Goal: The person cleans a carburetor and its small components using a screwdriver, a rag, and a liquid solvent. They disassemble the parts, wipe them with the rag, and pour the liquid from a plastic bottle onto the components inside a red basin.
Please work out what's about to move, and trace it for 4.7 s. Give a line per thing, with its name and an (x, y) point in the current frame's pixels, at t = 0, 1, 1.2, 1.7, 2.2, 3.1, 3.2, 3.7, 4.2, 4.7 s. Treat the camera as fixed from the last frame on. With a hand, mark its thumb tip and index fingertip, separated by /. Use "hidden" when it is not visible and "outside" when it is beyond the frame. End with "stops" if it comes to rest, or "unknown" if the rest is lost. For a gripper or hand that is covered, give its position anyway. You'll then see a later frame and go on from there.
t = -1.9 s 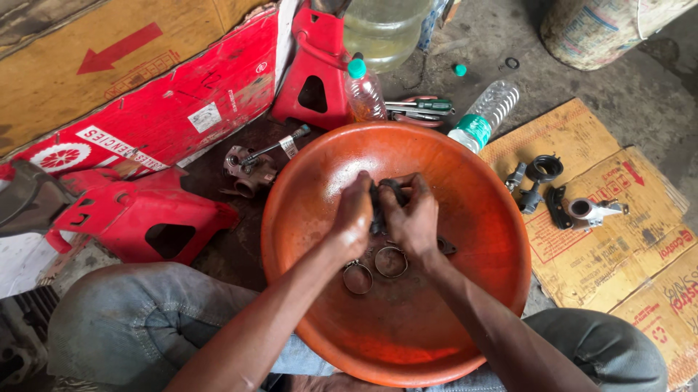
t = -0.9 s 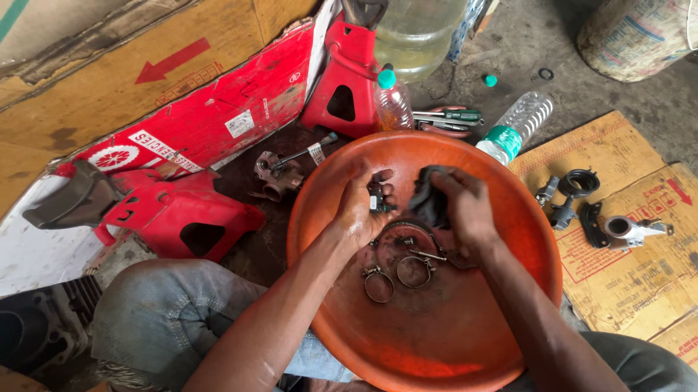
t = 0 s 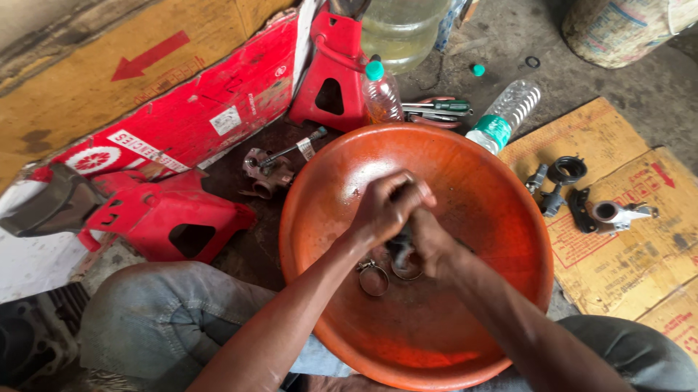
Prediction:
small black carburetor part: hidden (364, 192) (363, 192) (389, 194) (398, 195) (398, 198) (399, 199) (404, 200) (405, 198) (410, 198)
dark grey rag: (401, 242) (435, 176) (427, 188) (436, 170) (409, 156) hidden hidden hidden hidden hidden
left hand: (421, 190)/(424, 197) (364, 161)/(368, 175) (360, 166)/(369, 176) (385, 164)/(405, 171) (396, 169)/(404, 167) (392, 165)/(403, 178) (395, 164)/(404, 178) (403, 173)/(410, 178) (404, 171)/(413, 176) (408, 174)/(417, 179)
right hand: (396, 200)/(380, 213) (433, 179)/(426, 158) (426, 178)/(415, 162) (430, 152)/(423, 152) (402, 126)/(390, 148) (400, 114)/(410, 151) (396, 113)/(406, 150) (387, 105)/(401, 141) (396, 95)/(409, 137) (398, 86)/(409, 127)

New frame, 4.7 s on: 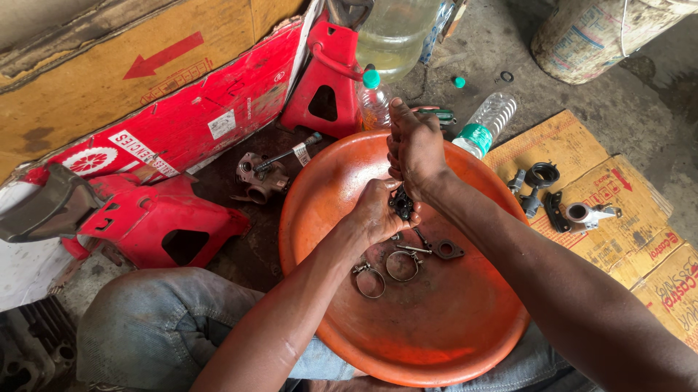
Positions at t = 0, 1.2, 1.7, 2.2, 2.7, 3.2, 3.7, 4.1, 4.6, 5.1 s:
small black carburetor part: (402, 204) (395, 187) (388, 199) (389, 201) (395, 198) (384, 197) (380, 188) (380, 185) (390, 190) (390, 187)
dark grey rag: hidden (427, 160) (415, 196) (412, 200) (419, 201) (403, 200) (411, 195) (419, 203) (409, 201) (407, 205)
left hand: (400, 181)/(409, 185) (405, 199)/(408, 186) (381, 164)/(405, 183) (384, 172)/(407, 186) (397, 173)/(404, 182) (378, 162)/(398, 175) (375, 168)/(387, 177) (375, 159)/(389, 175) (382, 167)/(399, 182) (378, 171)/(394, 185)
right hand: (397, 97)/(407, 135) (417, 176)/(416, 159) (409, 198)/(407, 185) (410, 203)/(399, 193) (419, 202)/(408, 195) (399, 199)/(396, 179) (408, 195)/(405, 184) (432, 184)/(425, 182) (400, 201)/(398, 192) (397, 204)/(397, 195)

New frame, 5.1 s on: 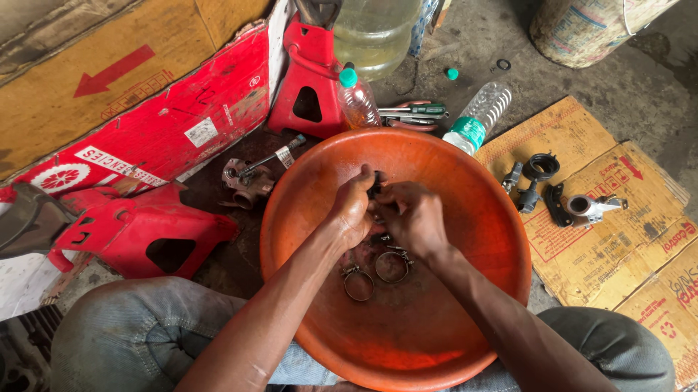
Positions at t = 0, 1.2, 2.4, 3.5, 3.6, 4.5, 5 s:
small black carburetor part: (375, 187) (376, 196) (373, 194) (340, 186) (345, 190) (374, 195) (374, 200)
dark grey rag: (390, 206) hidden (386, 209) (404, 211) stops
green-capped plastic bottle of amber solvent: (357, 103) (357, 103) (357, 103) (356, 113) (369, 117) (481, 130) (475, 127)
left hand: (362, 171)/(379, 185) (381, 176)/(386, 195) (368, 164)/(380, 177) (329, 158)/(344, 168) (339, 164)/(348, 170) (384, 195)/(391, 191) (374, 177)/(378, 190)
right hand: (379, 206)/(379, 196) (382, 221)/(369, 212) (389, 188)/(384, 193) (377, 75)/(352, 103) (375, 80)/(359, 110) (435, 159)/(459, 127) (440, 156)/(461, 121)

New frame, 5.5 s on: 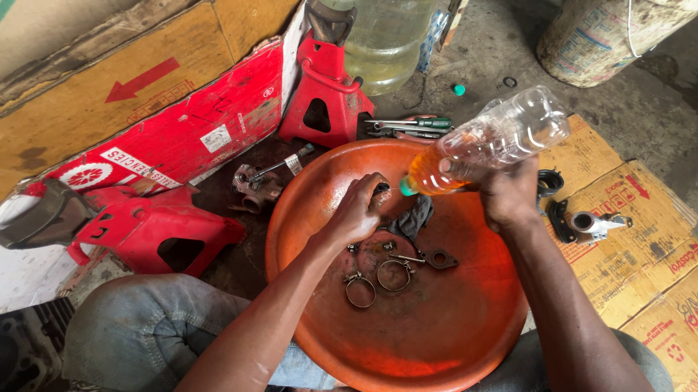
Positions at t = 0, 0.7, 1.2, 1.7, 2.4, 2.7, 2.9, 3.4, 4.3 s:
small black carburetor part: (381, 192) (380, 193) (371, 185) (367, 189) (370, 193) (368, 192) (368, 191) (363, 187) (368, 191)
green-capped plastic bottle of amber solvent: (489, 142) (476, 146) (480, 140) (480, 140) (477, 145) (480, 140) (475, 145) (476, 144) (469, 147)
left hand: (381, 199)/(384, 189) (377, 204)/(387, 188) (381, 186)/(381, 191) (381, 185)/(377, 192) (369, 179)/(378, 187) (367, 177)/(376, 189) (366, 176)/(375, 185) (357, 168)/(370, 183) (364, 178)/(375, 184)
right hand: (447, 164)/(471, 132) (437, 164)/(458, 137) (439, 167)/(458, 138) (441, 170)/(465, 139) (435, 169)/(455, 141) (436, 168)/(456, 143) (435, 173)/(455, 145) (432, 173)/(450, 145) (427, 175)/(443, 150)

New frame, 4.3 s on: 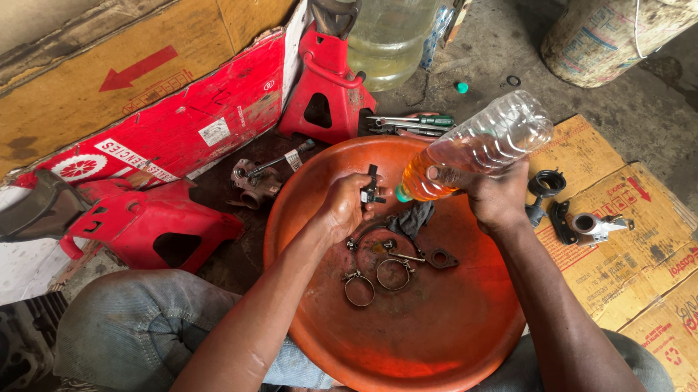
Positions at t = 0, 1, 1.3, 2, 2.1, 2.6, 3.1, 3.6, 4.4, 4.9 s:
small black carburetor part: (371, 188) (372, 185) (375, 190) (370, 190) (377, 192) (377, 193) (380, 195) (372, 196) (361, 201) (367, 202)
green-capped plastic bottle of amber solvent: (478, 146) (481, 148) (484, 143) (495, 137) (492, 142) (485, 142) (499, 137) (502, 138) (483, 140) (487, 138)
left hand: (367, 175)/(378, 181) (381, 195)/(381, 168) (378, 202)/(388, 183) (384, 186)/(381, 197) (375, 181)/(382, 196) (374, 182)/(384, 196) (382, 186)/(391, 193) (375, 175)/(373, 184) (370, 174)/(363, 192) (378, 173)/(370, 200)
right hand: (433, 173)/(449, 148) (457, 164)/(467, 138) (442, 171)/(463, 141) (453, 163)/(473, 137) (450, 166)/(469, 138) (439, 168)/(460, 139) (454, 163)/(475, 135) (456, 161)/(482, 128) (437, 167)/(460, 138) (441, 164)/(465, 136)

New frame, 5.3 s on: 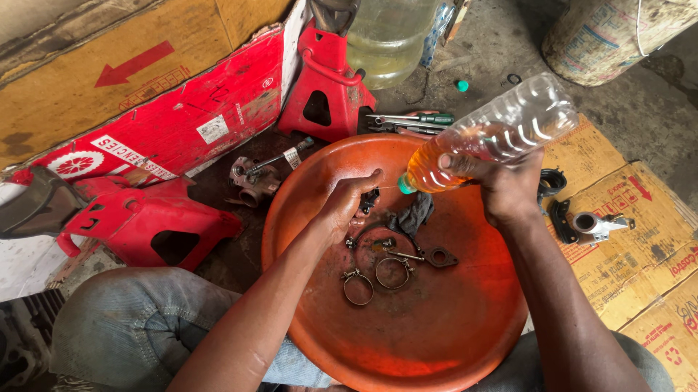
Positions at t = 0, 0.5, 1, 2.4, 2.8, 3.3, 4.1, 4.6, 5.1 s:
small black carburetor part: (369, 200) (365, 192) hidden (393, 183) (393, 190) hidden hidden (368, 193) (371, 205)
dark grey rag: (412, 216) (412, 216) (412, 216) (412, 216) (412, 216) (412, 216) (412, 216) (424, 206) (414, 210)
green-capped plastic bottle of amber solvent: (491, 134) (490, 138) (490, 133) (510, 142) (503, 146) (487, 141) (386, 103) stops
left hand: (380, 171)/(374, 197) (359, 164)/(375, 186) (374, 171)/(369, 193) (398, 197)/(381, 177) (370, 210)/(384, 185) (362, 226)/(367, 211) (346, 199)/(361, 163) (364, 219)/(383, 184) (359, 208)/(373, 187)
right hand: (443, 166)/(466, 137) (458, 167)/(467, 136) (448, 158)/(471, 129) (505, 126)/(489, 134) (515, 125)/(484, 139) (503, 109)/(468, 131) (416, 112)/(408, 120) (417, 217)/(421, 202) (417, 229)/(415, 208)

